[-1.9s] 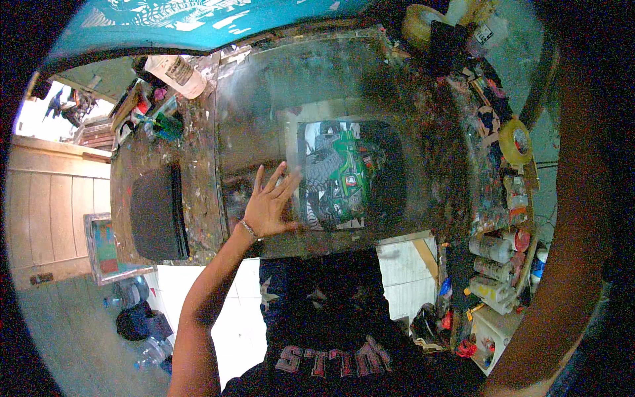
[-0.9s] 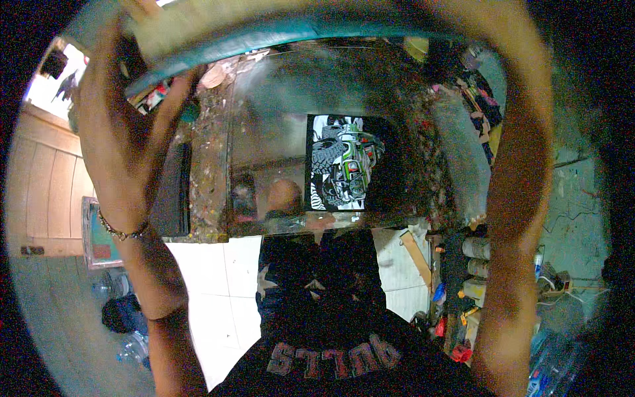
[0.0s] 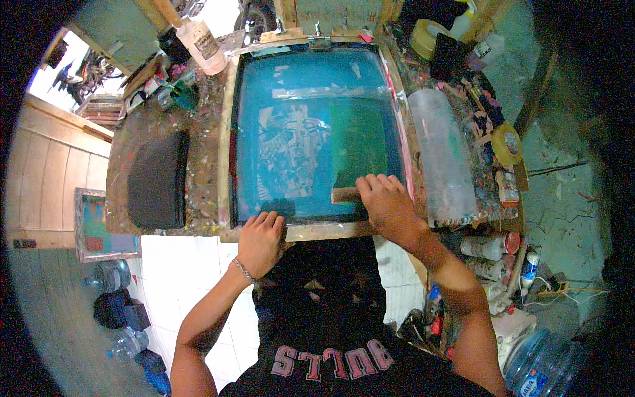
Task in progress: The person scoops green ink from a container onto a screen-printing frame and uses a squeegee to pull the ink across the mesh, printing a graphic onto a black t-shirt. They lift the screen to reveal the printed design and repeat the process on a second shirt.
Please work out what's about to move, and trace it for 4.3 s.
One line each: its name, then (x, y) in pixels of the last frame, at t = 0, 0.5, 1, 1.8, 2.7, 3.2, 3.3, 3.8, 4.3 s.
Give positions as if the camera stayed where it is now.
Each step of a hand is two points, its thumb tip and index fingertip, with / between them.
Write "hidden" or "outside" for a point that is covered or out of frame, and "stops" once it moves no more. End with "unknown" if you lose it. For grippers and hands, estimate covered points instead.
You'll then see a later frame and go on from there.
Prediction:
wooden squeegee: (359, 195) (357, 200) (358, 200) (363, 192) (350, 94) (356, 144) (356, 162) (359, 204) (359, 195)
right hand: (367, 195)/(365, 188) (366, 204)/(364, 193) (366, 201)/(364, 190) (380, 192)/(373, 183) (364, 97)/(356, 83) (363, 144)/(359, 134) (363, 161)/(361, 152) (369, 207)/(365, 200) (369, 195)/(367, 189)

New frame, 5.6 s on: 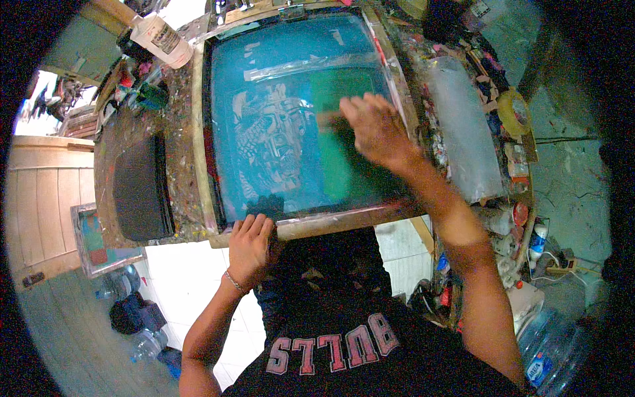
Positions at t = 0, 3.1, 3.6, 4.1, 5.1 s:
wooden screen-printing frame with blue mesh: (303, 119) hidden hidden (571, 138) (475, 133)
wooden squeegee: (344, 119) hidden hidden hidden (492, 184)
black fabric piece with truck print: hidden (271, 138) (293, 146) (351, 156) (351, 156)
left hand: (276, 242)/(268, 227) (220, 152)/(219, 159) (259, 197)/(255, 201) (536, 104)/(540, 84) (438, 195)/(437, 185)

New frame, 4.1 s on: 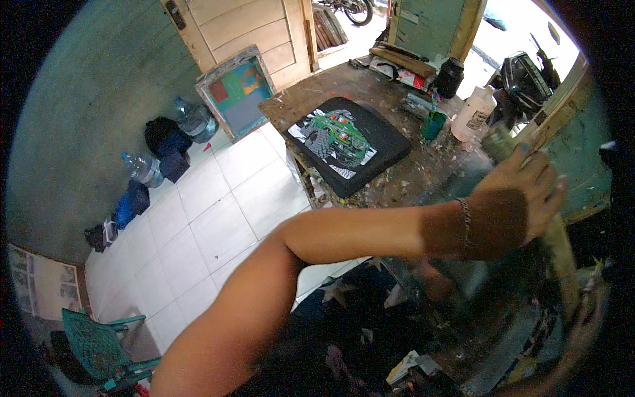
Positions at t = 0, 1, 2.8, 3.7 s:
wooden screen-printing frame with blue mesh: (556, 238) (471, 252) (467, 246) (467, 246)
black fabric piece with truck print: (345, 141) (345, 141) (344, 151) (344, 156)
black phone: hidden (559, 293) (578, 277) (512, 311)
left hand: (539, 214)/(554, 185) (392, 276)/(400, 267) (322, 188)/(323, 194) (335, 256)/(333, 259)

